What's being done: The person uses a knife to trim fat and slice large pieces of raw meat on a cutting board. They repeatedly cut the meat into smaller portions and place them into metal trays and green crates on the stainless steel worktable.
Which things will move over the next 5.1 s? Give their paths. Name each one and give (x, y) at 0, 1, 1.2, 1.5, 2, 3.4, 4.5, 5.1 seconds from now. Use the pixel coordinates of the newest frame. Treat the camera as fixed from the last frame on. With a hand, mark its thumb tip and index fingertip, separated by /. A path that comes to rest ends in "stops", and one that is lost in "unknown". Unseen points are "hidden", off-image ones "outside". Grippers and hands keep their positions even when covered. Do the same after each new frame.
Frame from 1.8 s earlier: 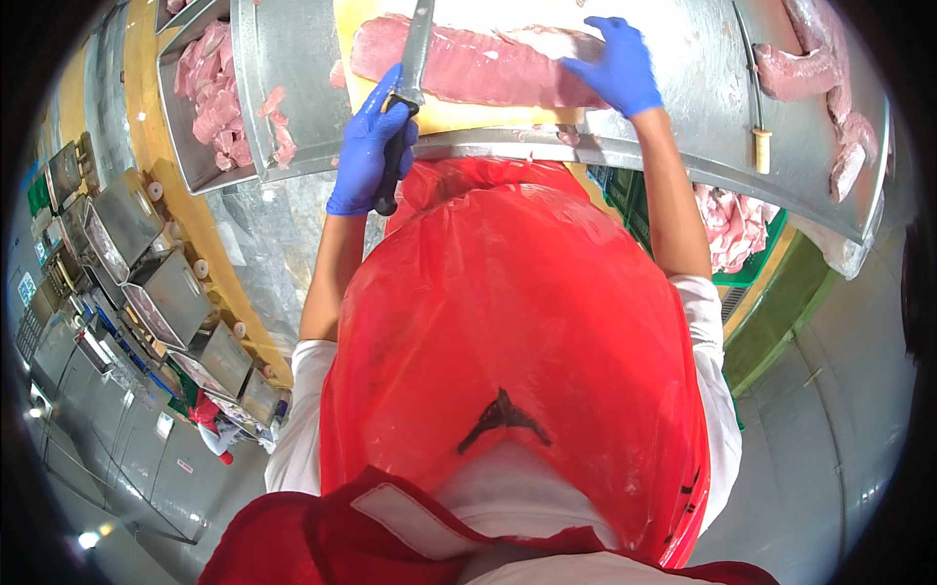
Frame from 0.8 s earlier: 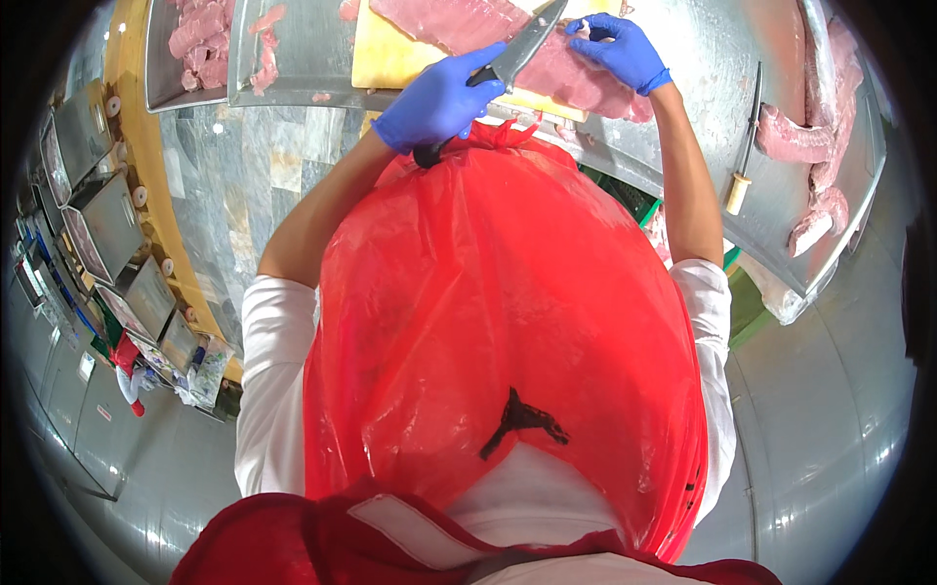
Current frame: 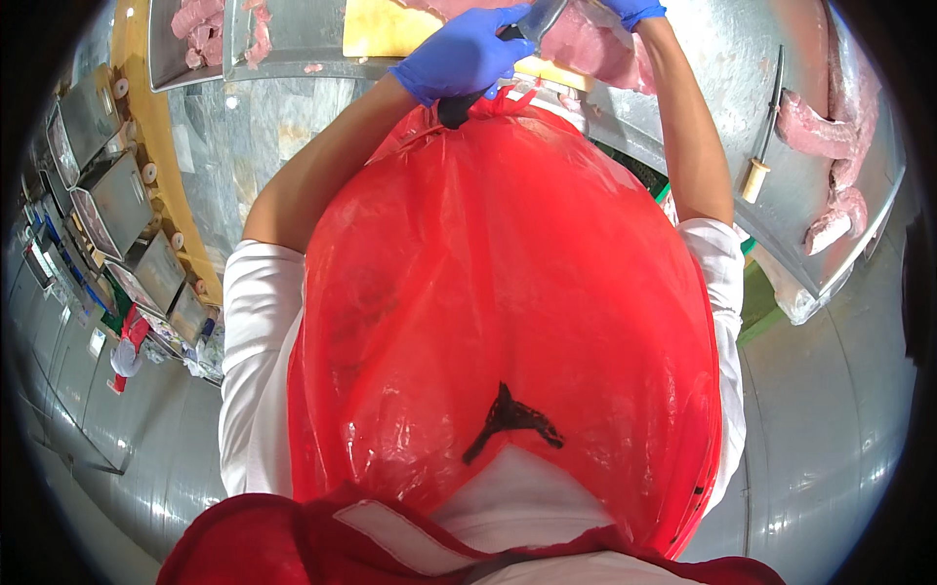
black-handled butcher knife: (527, 28) (556, 59) (566, 88) (585, 94) (601, 117) (570, 46) (598, 91) outside
large raw pork loin: (549, 29) (607, 58) (584, 49) (599, 64) (614, 79) (623, 43) (587, 32) (579, 29)
left hand: (525, 49)/(533, 17) (567, 75)/(573, 42) (584, 100)/(585, 64) (610, 104)/(603, 73) (638, 111)/(628, 90) (578, 61)/(567, 21) (603, 104)/(612, 66) (604, 4)/outside
right hand: outside outside/(645, 4) outside/(655, 4) outside/(678, 8) (701, 17)/(703, 34) (639, 85)/(676, 58) (602, 67)/(643, 64) (618, 25)/(629, 27)

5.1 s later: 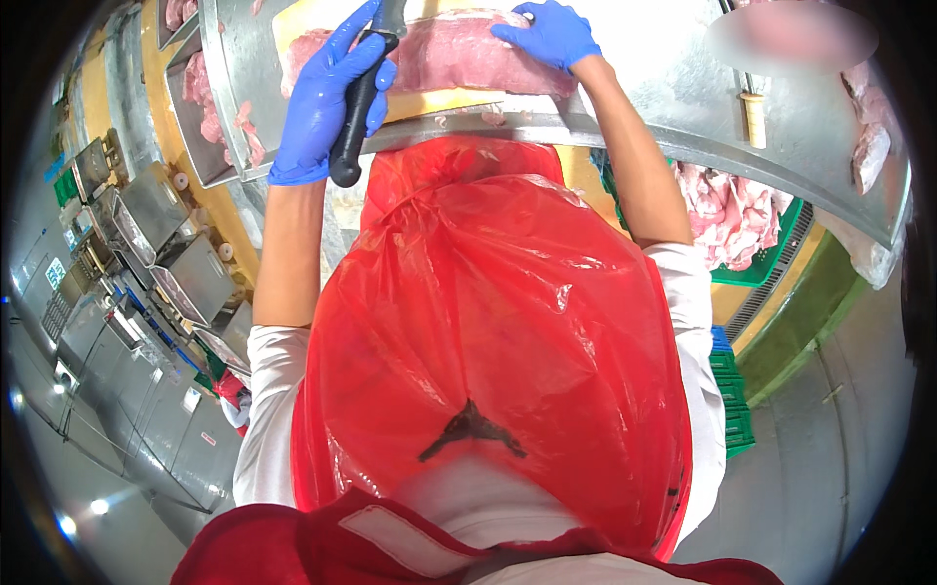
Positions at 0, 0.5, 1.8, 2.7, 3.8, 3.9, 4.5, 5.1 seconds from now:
black-handled butcher knife: (379, 41) (479, 69) (382, 69) (312, 86) (403, 88) (391, 102) (373, 108) (371, 74)
large raw pork loin: (436, 56) (421, 63) (417, 57) (395, 76) (400, 89) (403, 90) stops
left hand: (375, 42)/(385, 13) (484, 84)/(486, 47) (372, 105)/(369, 69) (294, 126)/(293, 110) (406, 129)/(408, 92) (401, 135)/(401, 99) (376, 133)/(377, 100) (363, 108)/(368, 79)
right hand: (509, 23)/(527, 18) (536, 29)/(555, 45) (714, 243)/(717, 252) (436, 104)/(435, 67) (424, 110)/(438, 75) (424, 110)/(438, 75) (425, 98)/(443, 59) (421, 98)/(437, 65)

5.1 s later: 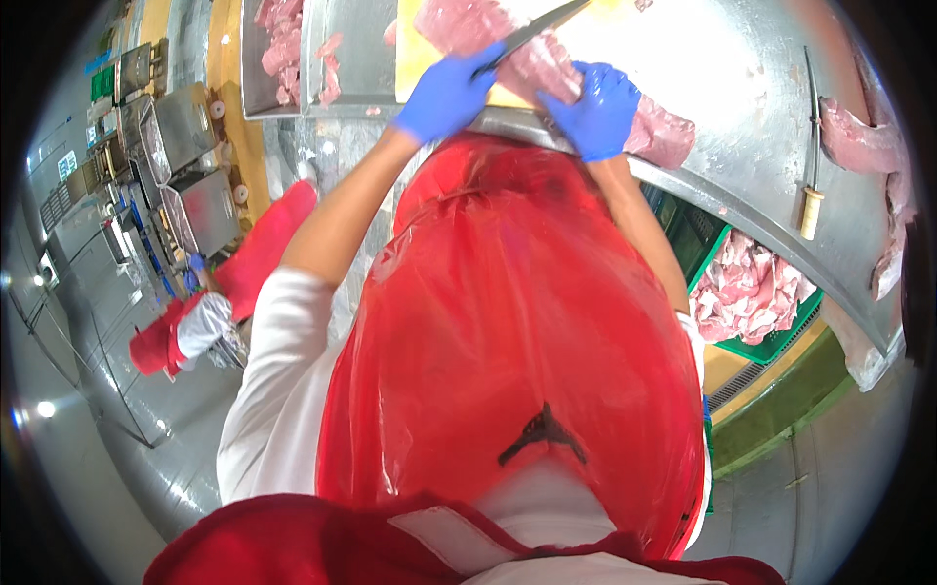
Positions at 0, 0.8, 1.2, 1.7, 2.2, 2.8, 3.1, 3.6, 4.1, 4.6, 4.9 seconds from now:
black-handled butcher knife: (505, 48) (413, 18) (427, 16) (502, 16) (464, 23) (475, 5) outside outside outside (444, 11) (429, 46)
large raw pork loin: (550, 76) (539, 61) (510, 69) (550, 72) (550, 82) (547, 82) (548, 84) (547, 95) (544, 106) (555, 99) (555, 97)
left hand: (486, 78)/(498, 52) (400, 32)/(416, 35) (406, 38)/(418, 31) (461, 18)/(462, 14) (423, 13)/(430, 5) outside outside outside outside outside (385, 47)/(403, 37)
right hand: (544, 92)/(573, 67) (529, 59)/(563, 26) (531, 110)/(533, 70) (570, 120)/(603, 96) (557, 127)/(590, 106) (555, 125)/(588, 110) (554, 122)/(583, 108) (554, 138)/(576, 125) (553, 146)/(569, 135) (553, 135)/(580, 120) (552, 129)/(583, 114)

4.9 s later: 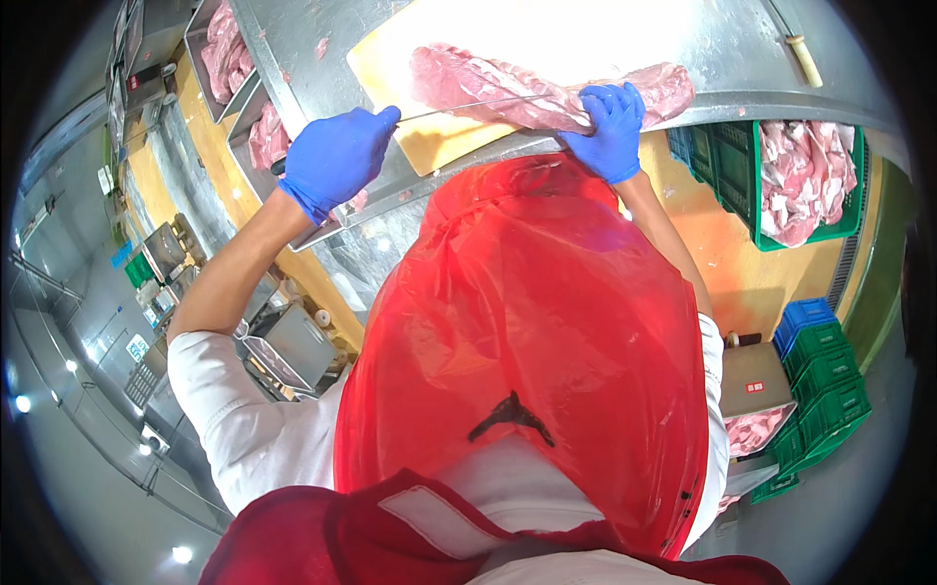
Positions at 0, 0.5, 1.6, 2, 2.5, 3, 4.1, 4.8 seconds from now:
black-handled butcher knife: (417, 117) (348, 106) (405, 107) (446, 123) (466, 120) (468, 136) (475, 113) (471, 124)
large raw pork loin: (545, 101) (549, 96) (519, 91) (523, 92) (522, 95) (516, 101) (540, 78) (542, 75)
left hand: (381, 137)/(391, 121) (314, 136)/(312, 120) (413, 131)/(419, 141) (459, 148)/(468, 159) (477, 140)/(479, 154) (474, 137)/(484, 160) (486, 123)/(492, 141) (482, 129)/(489, 155)
right hand: (562, 129)/(578, 102) (554, 117)/(566, 85) (500, 66)/(512, 61) (484, 79)/(491, 70) (480, 91)/(481, 75) (486, 78)/(487, 62) (489, 15)/(493, 9) (485, 40)/(500, 42)

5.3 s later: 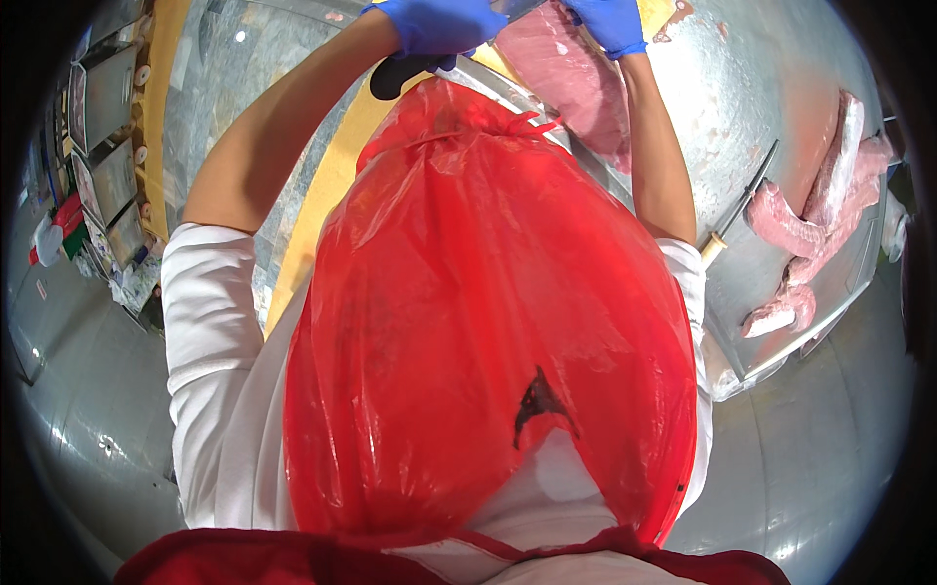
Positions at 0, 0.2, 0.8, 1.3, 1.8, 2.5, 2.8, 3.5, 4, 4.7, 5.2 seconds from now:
black-handled butcher knife: (476, 22) (476, 24) (510, 45) (505, 39) (541, 62) (578, 120) (525, 62) outside (272, 38) (302, 41) (329, 19)
large raw pork loin: (568, 70) (566, 75) (569, 80) (582, 91) (599, 101) (617, 107) (617, 107) (531, 17) (520, 4) outside outside
thin strip of trimmed meat and fat: hidden hidden (582, 17) (590, 23) (600, 33) (787, 310) (804, 416) hidden hidden hidden hidden
left hand: (503, 18)/(467, 45) (492, 25)/(461, 48) (526, 62)/(499, 76) (513, 66)/(485, 72) (556, 62)/(536, 79) (595, 131)/(565, 144) (534, 76)/(514, 91) outside/(376, 2) (276, 45)/(288, 48) (308, 52)/(318, 55) (339, 39)/(344, 48)
right hand: outside/(565, 4) outside/(557, 3) outside/(588, 1) outside/(598, 0) (622, 4)/(618, 1) (787, 94)/(791, 81) (800, 390)/(813, 381) (576, 108)/(634, 68) (635, 124)/(634, 80) (563, 4)/outside (594, 4)/outside

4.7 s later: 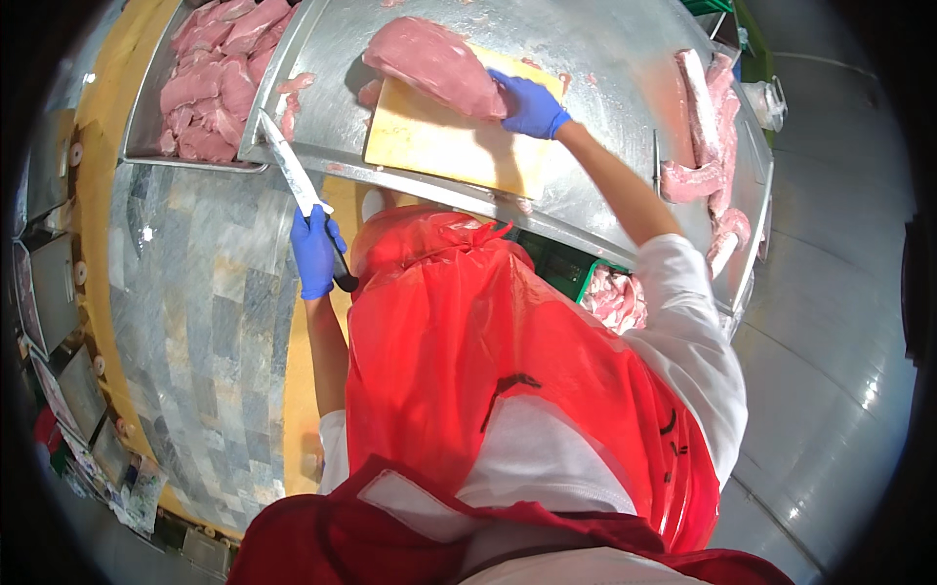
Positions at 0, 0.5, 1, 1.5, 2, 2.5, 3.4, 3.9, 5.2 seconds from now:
black-handled butcher knife: (306, 197) (349, 167) (457, 92) (471, 72) (464, 81) (470, 96) (497, 128) (502, 149) (372, 111)
large raw pork loin: (436, 67) (451, 80) (487, 81) (482, 68) (469, 72) (480, 77) (537, 89) (601, 115) (492, 59)
left hand: (316, 206)/(324, 209) (362, 184)/(365, 192) (454, 101)/(440, 110) (479, 68)/(465, 81) (476, 78)/(471, 88) (477, 100)/(470, 105) (506, 134)/(493, 145) (505, 166)/(487, 173) (380, 137)/(372, 113)
right hand: (499, 115)/(488, 68) (504, 105)/(496, 86) (515, 110)/(529, 85) (494, 81)/(496, 74) (504, 69)/(498, 75) (511, 79)/(511, 91) (543, 85)/(541, 93) (569, 131)/(561, 129) (475, 133)/(509, 101)

